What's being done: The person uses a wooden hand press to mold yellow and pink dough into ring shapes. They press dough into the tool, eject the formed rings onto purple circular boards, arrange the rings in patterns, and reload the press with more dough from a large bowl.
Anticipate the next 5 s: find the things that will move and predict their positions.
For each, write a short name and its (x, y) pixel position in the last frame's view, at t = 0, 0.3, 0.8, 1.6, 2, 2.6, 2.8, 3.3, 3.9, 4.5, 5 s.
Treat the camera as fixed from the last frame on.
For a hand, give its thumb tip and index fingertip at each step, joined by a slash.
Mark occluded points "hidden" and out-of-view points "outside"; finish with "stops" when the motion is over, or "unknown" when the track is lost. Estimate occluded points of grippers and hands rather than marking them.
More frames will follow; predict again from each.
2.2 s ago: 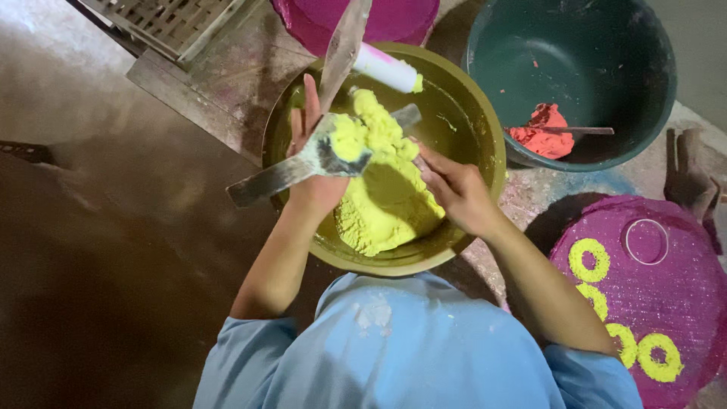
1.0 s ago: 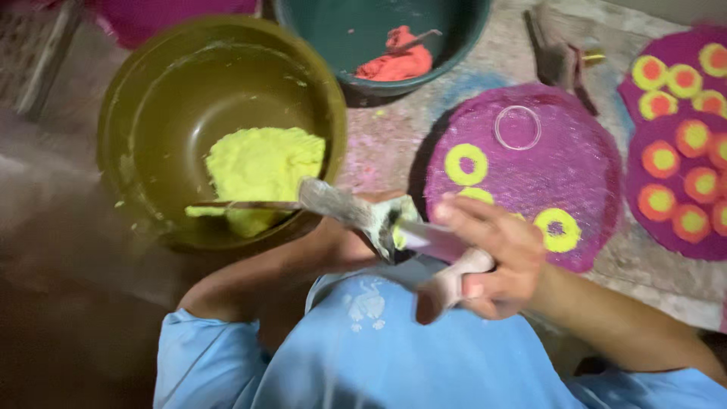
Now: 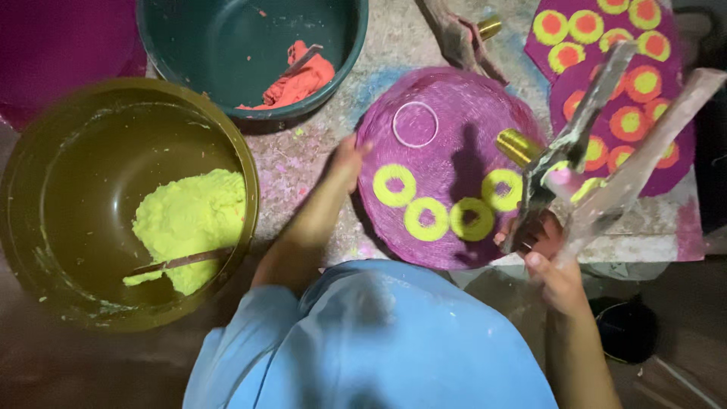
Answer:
dark hand press with yellow dough residue: (568, 184) (544, 168) (525, 174) (431, 153) (420, 156) (403, 148) (424, 157) (543, 153) (593, 212) (486, 176) (476, 166)
thin white guide ring: (416, 125) (416, 125) (398, 179) (392, 176) (392, 176) (392, 176) (392, 176) (397, 177) (450, 177) (444, 186) (444, 186)
round purple mesh board: (452, 168) (441, 161) stops
left hand: (380, 131)/(385, 121) (377, 199)/(358, 155) (392, 207)/(394, 200) (339, 102)/(347, 87) (334, 102)/(343, 97) (319, 74)/(334, 81) (347, 97)/(359, 93) (396, 208)/(400, 141) (442, 208)/(466, 140) (399, 90)/(436, 107) (401, 97)/(416, 112)
right hand: (532, 257)/(523, 213) (529, 240)/(513, 198) (513, 251)/(497, 212) (471, 160)/(473, 207) (452, 167)/(467, 215) (435, 163)/(446, 200) (462, 171)/(475, 211) (596, 196)/(536, 181) (630, 278)/(550, 247) (527, 191)/(516, 227) (507, 178)/(520, 217)

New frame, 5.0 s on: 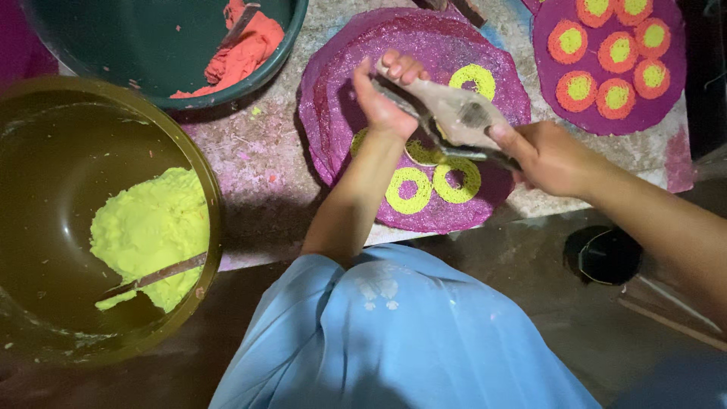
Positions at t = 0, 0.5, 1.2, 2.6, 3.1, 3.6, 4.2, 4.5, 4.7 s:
dark hand press with yellow dough residue: (460, 117) (435, 113) (551, 96) (53, 318) outside outside outside (16, 248) (71, 236)
wooden spatula with yellow dough: (156, 276) (156, 276) (156, 276) (156, 276) (156, 276) (89, 215) (127, 240) (3, 221) (4, 268)
thin white guide ring: (427, 142) (427, 142) (427, 142) (368, 58) stops
left hand: (365, 46)/(386, 62) (339, 31)/(361, 49) (428, 172)/(424, 94) (100, 342)/(114, 313) (46, 274)/(42, 260) outside outside (46, 252)/outside (93, 241)/(48, 215)
right hand: (495, 127)/(511, 167) (468, 126)/(470, 143) (592, 133)/(543, 141) (271, 294)/(281, 252) (110, 221)/(76, 196) (110, 205)/(105, 205) (154, 229)/(119, 233) (62, 194)/(38, 197) (41, 254)/outside

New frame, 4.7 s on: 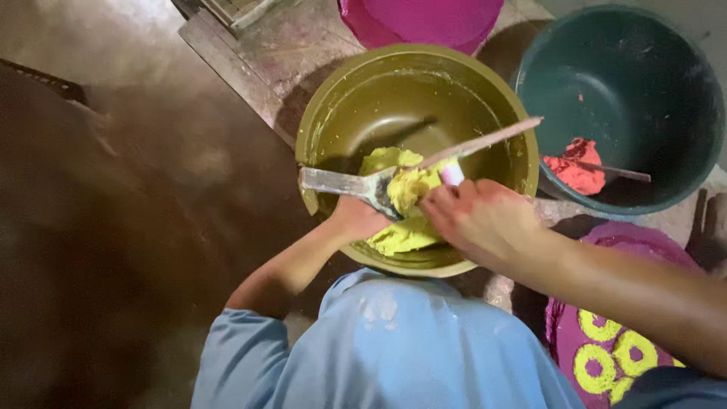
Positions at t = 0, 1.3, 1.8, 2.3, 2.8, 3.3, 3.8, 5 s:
dark hand press with yellow dough residue: (400, 187) (361, 128) (358, 119) (368, 128) (552, 335) outside outside outside
wooden spatula with yellow dough: (423, 199) (402, 111) (422, 161) (391, 237) stops
round purple mesh board: (630, 312) (630, 312) (630, 312) (630, 312) (630, 312) (630, 312) outside outside
left hand: (407, 203)/(407, 166) (369, 120)/(350, 88) (375, 127)/(344, 73) (382, 170)/(394, 152) (529, 341)/(535, 314) (594, 401)/(620, 383) (630, 301)/(617, 262) (633, 275)/(648, 272)
right hand: (454, 219)/(430, 191) (440, 165)/(429, 121) (432, 174)/(425, 148) (449, 185)/(460, 132) outside outside outside outside

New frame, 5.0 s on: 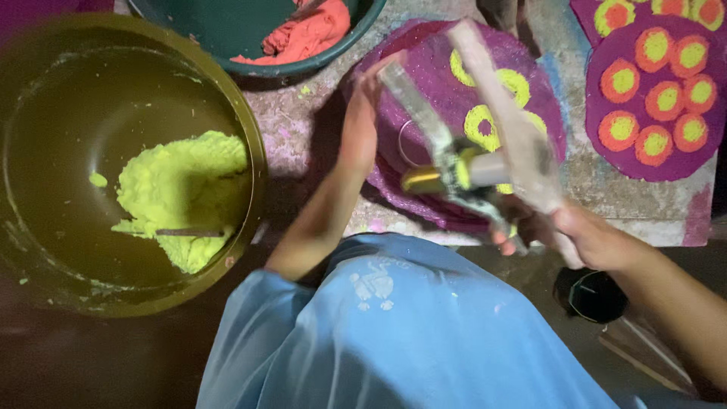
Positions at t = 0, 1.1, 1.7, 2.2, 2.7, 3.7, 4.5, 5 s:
dark hand press with yellow dough residue: (483, 168) (523, 168) (450, 186) (418, 152) (408, 136) (512, 129) (573, 151) (448, 87)
thin white guide ring: (420, 142) (411, 159) (401, 171) (401, 171) (401, 171) (403, 169) (430, 125) (427, 124)
round purple mesh board: (466, 125) (453, 141) stops
left hand: (358, 79)/(395, 53) (395, 192)/(399, 174) (344, 108)/(387, 77) (314, 90)/(331, 83) (310, 60)/(326, 63) (397, 197)/(403, 121) (447, 137)/(435, 49) (312, 6)/(354, 29)
right hand: (564, 214)/(494, 204) (579, 240)/(501, 204) (521, 180)/(490, 204) (458, 159)/(483, 206) (450, 150)/(461, 176) (568, 174)/(508, 147) (610, 205)/(543, 189) (477, 102)/(491, 133)

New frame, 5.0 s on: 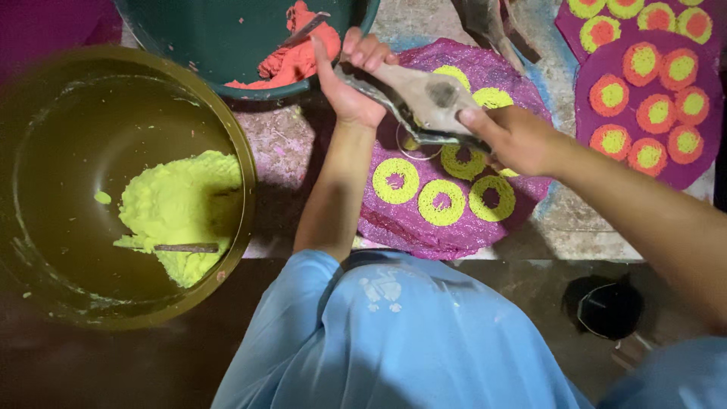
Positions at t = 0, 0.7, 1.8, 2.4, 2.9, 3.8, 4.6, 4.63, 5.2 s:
dark hand press with yellow dough residue: (432, 100) (423, 90) (630, 176) (621, 155) outside (409, 75) stops
wooden hand press with pink dough residue: (486, 18) (486, 18) (486, 18) (486, 18) (486, 18) (563, 3) (416, 147) (418, 146) (481, 179)
thin white guide ring: (420, 136) (420, 136) (368, 119) (350, 129) (314, 194) hidden (303, 207) stops
left hand: (307, 29)/(346, 49) (310, 9)/(342, 38) (376, 148)/(356, 69) (359, 157)/(330, 86) (329, 213)/(290, 160) (373, 139)/(358, 86) (300, 77)/(340, 100) (300, 77)/(340, 100) (383, 96)/(415, 118)
right hand: (466, 114)/(483, 144) (452, 113)/(470, 124) (637, 222)/(570, 216) (617, 185)/(576, 186) outside (577, 31)/(549, 53) (452, 158)/(464, 180) (453, 156)/(464, 176) (525, 192)/(528, 221)

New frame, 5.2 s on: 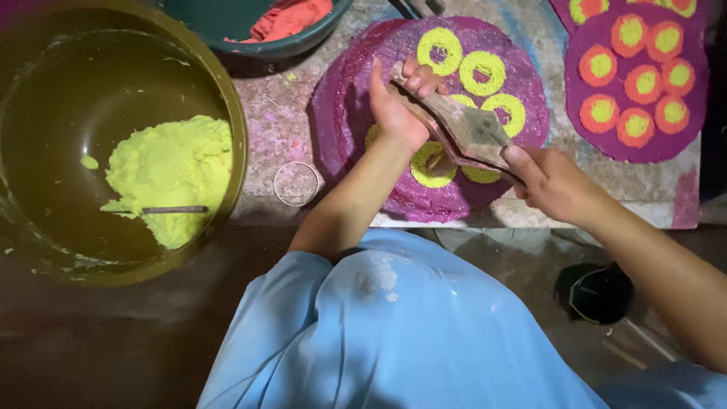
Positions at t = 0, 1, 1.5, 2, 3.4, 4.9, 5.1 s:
wooden hand press with pink dough residue: (471, 134) (398, 202) (261, 249) (54, 14) outside outside outside
wooden spatula with pink dough: outside outside outside hidden (280, 0) outside outside
left hand: (375, 50)/(406, 71) (366, 215)/(360, 192) (230, 236)/(250, 211) (96, 77)/(130, 90) outside outside outside
right hand: (514, 148)/(518, 181) (442, 240)/(441, 172) (296, 224)/(317, 193) outside (308, 11)/(289, 2) outside outside

